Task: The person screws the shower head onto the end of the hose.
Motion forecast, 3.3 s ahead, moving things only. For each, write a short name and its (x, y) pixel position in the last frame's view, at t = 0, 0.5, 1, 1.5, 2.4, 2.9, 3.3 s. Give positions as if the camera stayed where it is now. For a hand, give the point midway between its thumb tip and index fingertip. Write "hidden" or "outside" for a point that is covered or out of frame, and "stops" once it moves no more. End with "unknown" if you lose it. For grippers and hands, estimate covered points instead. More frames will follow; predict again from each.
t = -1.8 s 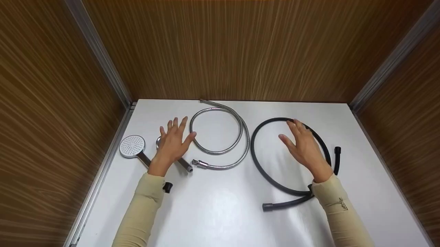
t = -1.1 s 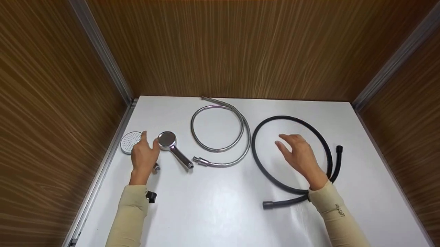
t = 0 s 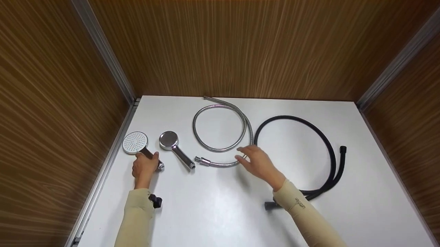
large chrome shower head with white face: (142, 149) (142, 149) (142, 149) (142, 149) (142, 148) (144, 149) (147, 140)
left hand: (153, 154) (158, 156) (160, 156) (160, 155) (161, 152) (165, 151) (170, 144)
right hand: (240, 151) (226, 155) (221, 157) (215, 159) (210, 164) (212, 161) (210, 158)

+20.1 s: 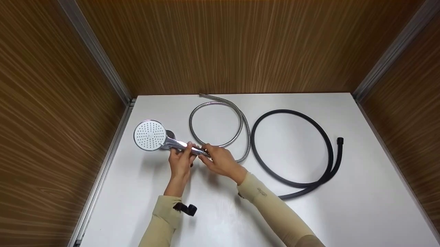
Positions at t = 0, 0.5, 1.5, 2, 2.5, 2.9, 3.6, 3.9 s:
large chrome shower head with white face: (164, 141) (164, 140) (163, 141) (164, 141) (164, 141) (164, 141) (163, 153) (163, 157)
left hand: (191, 140) (191, 140) (192, 140) (191, 140) (190, 140) (189, 141) (189, 152) (189, 156)
right hand: (205, 151) (205, 151) (205, 150) (205, 151) (204, 151) (204, 153) (203, 164) (203, 168)

